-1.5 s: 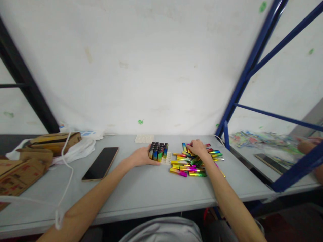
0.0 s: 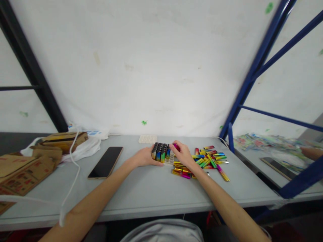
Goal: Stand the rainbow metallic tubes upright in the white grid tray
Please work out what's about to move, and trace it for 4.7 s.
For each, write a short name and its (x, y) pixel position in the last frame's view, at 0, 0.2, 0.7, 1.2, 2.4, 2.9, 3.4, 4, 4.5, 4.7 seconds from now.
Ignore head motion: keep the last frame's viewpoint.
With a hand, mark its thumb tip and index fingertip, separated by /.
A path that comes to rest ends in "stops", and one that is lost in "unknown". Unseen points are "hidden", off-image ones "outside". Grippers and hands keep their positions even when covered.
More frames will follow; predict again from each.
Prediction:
magenta-gold metallic tube: (177, 147) (175, 145) (173, 150) (169, 154) stops
blue-gold metallic tube: hidden hidden hidden hidden (182, 148) (184, 141) (182, 143) (179, 145) (176, 146) (173, 149)
right hand: (170, 145)/(173, 151) (170, 147)/(170, 148) (168, 152)/(171, 155) (164, 154)/(170, 156) (184, 148)/(185, 145) (184, 144)/(183, 143) unknown

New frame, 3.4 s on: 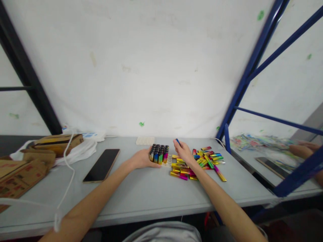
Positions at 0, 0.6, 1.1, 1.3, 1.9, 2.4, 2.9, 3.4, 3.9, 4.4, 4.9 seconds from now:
blue-gold metallic tube: (180, 144) (177, 146) (174, 147) (170, 150) (166, 156) (164, 159) stops
red-gold metallic tube: hidden hidden hidden hidden hidden (181, 153) (180, 145) (177, 143) (177, 149) (175, 146) (170, 151)

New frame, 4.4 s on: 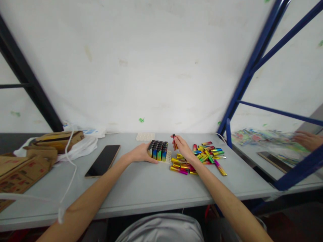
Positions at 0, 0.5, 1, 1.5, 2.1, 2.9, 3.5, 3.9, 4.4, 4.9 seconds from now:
red-gold metallic tube: (175, 142) (170, 146) (170, 148) (170, 148) (170, 148) (170, 148) (170, 148) (170, 148) hidden hidden
blue-gold metallic tube: hidden hidden hidden (194, 146) (190, 142) (181, 139) (178, 141) (174, 143) (170, 148) (170, 149)
right hand: (174, 137)/(171, 140) (171, 146)/(170, 143) (181, 135)/(184, 143) (188, 137)/(189, 142) (189, 146)/(188, 144) (175, 136)/(179, 145) (173, 139)/(175, 145) (169, 144)/(175, 150) (168, 149)/(174, 154) (182, 152)/(183, 150)

